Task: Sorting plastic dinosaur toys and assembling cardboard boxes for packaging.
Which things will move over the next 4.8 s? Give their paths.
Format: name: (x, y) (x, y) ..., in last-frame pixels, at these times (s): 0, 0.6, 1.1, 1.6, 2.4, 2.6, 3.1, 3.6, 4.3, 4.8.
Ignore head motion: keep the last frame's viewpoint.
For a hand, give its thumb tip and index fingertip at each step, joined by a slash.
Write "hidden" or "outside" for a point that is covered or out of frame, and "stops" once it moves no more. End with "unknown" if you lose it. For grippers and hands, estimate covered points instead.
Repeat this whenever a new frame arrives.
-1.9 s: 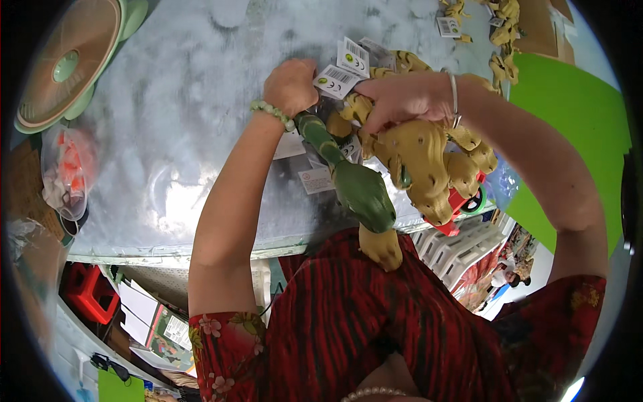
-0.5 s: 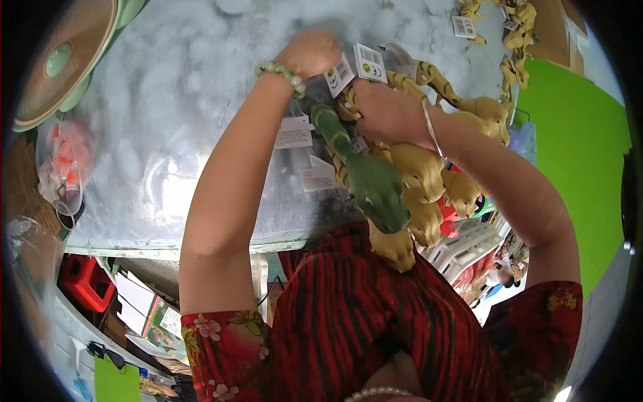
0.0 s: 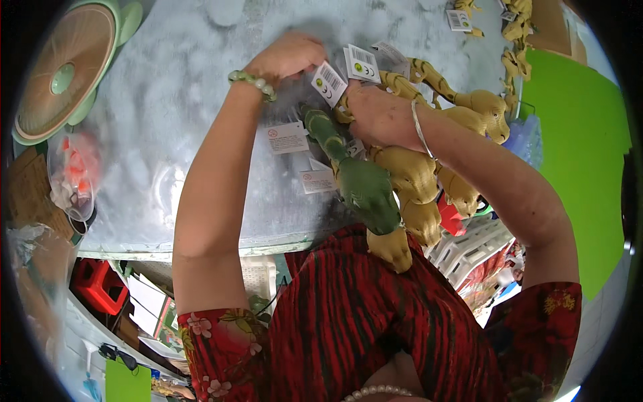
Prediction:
printed dinosaur cardboard box: (163, 330) (163, 330) (163, 330) (163, 330) (163, 330) (163, 330) (163, 330) (215, 330) (227, 338) (187, 358)
yellow toy dinosaur: (406, 169) (411, 160) (426, 169) stops
left hand: (326, 60)/(323, 65) (317, 71)/(321, 71) (277, 73)/(281, 60) (338, 216)/(313, 158) (317, 194)/(278, 138) (294, 212)/(262, 170) (256, 330)/(247, 331) (230, 345)/(225, 346) (247, 374)/(243, 372) (261, 381)/(253, 380)
right hand: (361, 126)/(360, 99) (352, 124)/(361, 91) (504, 52)/(490, 41) (539, 149)/(531, 133) (526, 159)/(521, 142) (533, 165)/(528, 143) (370, 309)/(358, 307) (233, 319)/(221, 313) (179, 318)/(182, 310) (167, 337)/(154, 332)

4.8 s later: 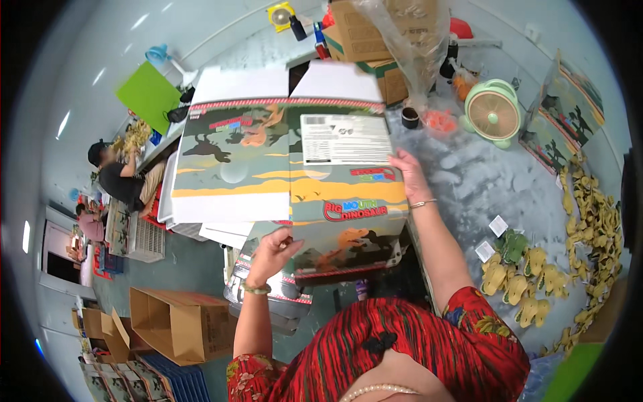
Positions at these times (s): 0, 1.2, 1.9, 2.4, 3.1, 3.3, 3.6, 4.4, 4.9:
printed dinosaur cardboard box: (301, 171) (296, 88) (300, 95) (357, 170) (368, 201) (372, 195) (382, 208) (394, 203) (401, 215)
left hand: (293, 241)/(293, 232) (171, 182)/(160, 161) (139, 159)/(155, 127) (234, 164)/(248, 159) (272, 175)/(272, 169) (279, 167)/(284, 158) (340, 162)/(351, 161) (356, 157)/(366, 152) (337, 172)/(358, 158)
right hand: (390, 158)/(385, 149) (340, 13)/(368, 1) outside (333, 214)/(346, 207) (491, 237)/(481, 221) (485, 242)/(475, 223) (453, 222)/(444, 208) (420, 213)/(429, 197) (466, 185)/(464, 173)

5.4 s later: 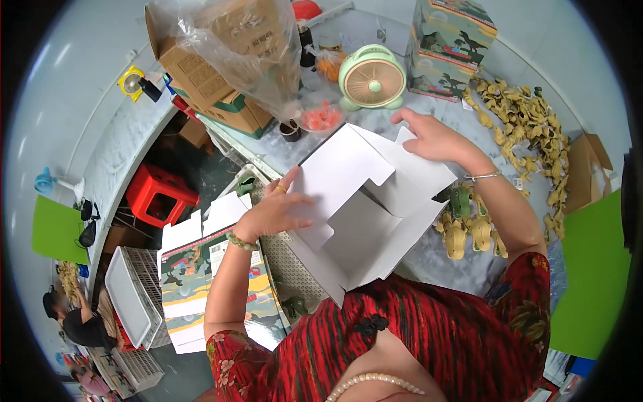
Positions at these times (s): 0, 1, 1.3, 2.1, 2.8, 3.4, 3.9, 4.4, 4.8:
printed dinosaur cardboard box: (362, 206) (368, 215) (360, 214) (363, 216) (368, 219) (360, 220) (368, 224) (373, 227) (369, 224)
left hand: (310, 228)/(314, 202) (312, 210)/(327, 191) (309, 209)/(327, 189) (310, 207)/(328, 188) (307, 207)/(326, 189) (305, 210)/(324, 190) (329, 230)/(341, 201) (363, 274)/(384, 261) (308, 243)/(313, 243)
right hand: (411, 145)/(398, 125) (445, 169)/(426, 164) (433, 234)/(415, 203) (413, 206)/(407, 172) (447, 233)/(433, 222) (409, 185)/(396, 169) (400, 170)/(403, 179) (382, 217)/(381, 198) (394, 215)/(380, 163)

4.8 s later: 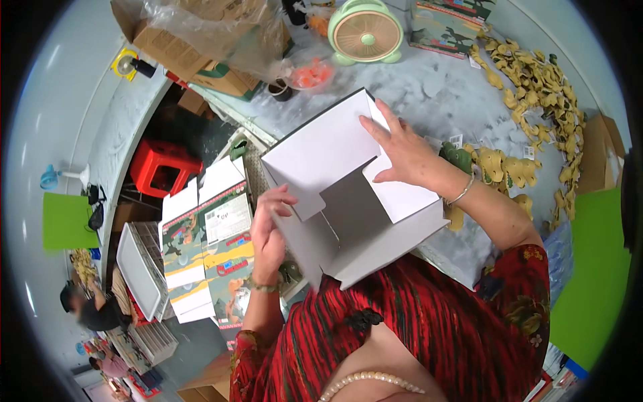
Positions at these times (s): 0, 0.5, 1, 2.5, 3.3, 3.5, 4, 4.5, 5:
printed dinosaur cardboard box: (350, 189) (340, 191) (357, 194) (370, 169) (373, 169) (374, 169) (372, 169) (339, 200) (285, 222)
left hand: (279, 211)/(286, 210) (295, 168)/(292, 190) (334, 213)/(320, 158) (324, 148)/(327, 125) (317, 133)/(318, 107) (317, 134)/(314, 111) (297, 123)/(295, 119) (235, 194)/(258, 183) (181, 299)/(191, 259)
right hand: (383, 178)/(365, 121) (385, 189)/(365, 142) (399, 191)/(387, 146) (392, 172)/(385, 146) (361, 224)/(354, 185) (370, 208)/(373, 183) (427, 159)/(425, 147) (416, 159)/(391, 158) (389, 207)/(354, 163)

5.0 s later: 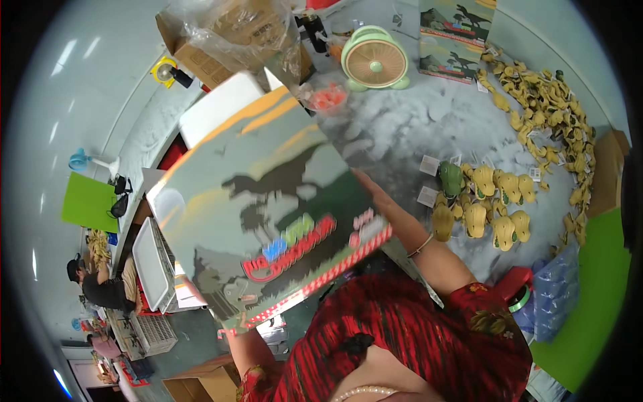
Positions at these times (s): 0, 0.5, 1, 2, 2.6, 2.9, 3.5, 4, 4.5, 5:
printed dinosaur cardboard box: (271, 211) (333, 159) (333, 159) (348, 161) (336, 158) (338, 156) (334, 147) stops
green toy dinosaur: (450, 178) (450, 178) (450, 178) (450, 178) (450, 178) (450, 178) (450, 178) (450, 178) (438, 189) (430, 203)
yellow toy dinosaur: (442, 220) (442, 220) (442, 220) (442, 220) (442, 220) (442, 220) (442, 220) (442, 220) (431, 244) (437, 245)
bunch of yellow toy dinosaurs: (502, 209) (502, 209) (502, 209) (502, 209) (502, 209) (502, 209) (502, 209) (502, 209) (494, 222) (504, 217)
left hand: (180, 273)/(197, 242) (271, 190)/(278, 182) (292, 162)/(280, 138) (282, 177)/(289, 175) (274, 168)/(283, 169) (277, 167)/(291, 166) (232, 189)/(240, 184) (409, 185)/(407, 171) (426, 210)/(421, 196) (416, 207)/(416, 201)
right hand: (360, 205)/(335, 168) (393, 176)/(392, 165) (376, 135)/(380, 115) (349, 182)/(349, 178) (384, 126)/(391, 126) (395, 122)/(394, 129) (475, 162)/(468, 150) (534, 214)/(530, 204) (487, 204)/(480, 197) (501, 205)/(498, 197)

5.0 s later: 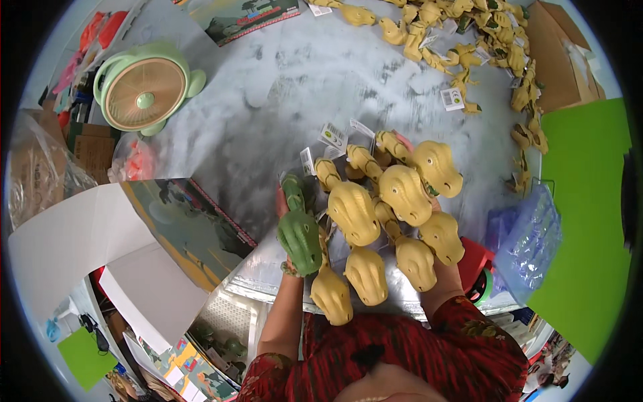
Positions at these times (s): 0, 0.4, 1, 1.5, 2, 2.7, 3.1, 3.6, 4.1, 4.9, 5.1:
green toy dinosaur: (298, 233) (290, 248) (297, 240) (311, 244) (298, 245) (313, 236) (284, 239) (271, 250) (285, 241) (287, 221) (289, 201)
yellow toy dinosaur: (331, 291) (326, 298) (329, 299) (331, 308) (323, 305) (327, 302) (308, 293) (291, 310) (313, 307) (291, 320) (281, 309)
yellow toy dinosaur: (352, 209) (339, 216) (337, 215) (342, 216) (336, 214) (350, 205) (361, 198) (376, 198) (360, 183) (340, 218) (340, 218)
bunch of yellow toy dinosaurs: (410, 223) (399, 228) (389, 228) (393, 229) (390, 230) (396, 227) (401, 218) (408, 220) (407, 210) (395, 232) (395, 232)
left hand: (293, 226)/(291, 215) (288, 225)/(277, 213) (300, 213)/(273, 196) (308, 213)/(281, 192) (308, 213)/(282, 189) (292, 209)/(296, 184) (294, 206)/(277, 190) (298, 209)/(290, 203) (305, 199)/(296, 192) (301, 194)/(288, 175) (300, 188)/(290, 167)
right hand: (402, 182)/(394, 163) (397, 159)/(384, 137) (379, 167)/(380, 142) (388, 159)/(383, 140) (386, 158)/(383, 141) (395, 160)/(393, 145) (393, 174)/(390, 155) (392, 155)/(389, 135) (391, 167)/(388, 137) (290, 308)/(288, 276) (300, 287)/(293, 267)

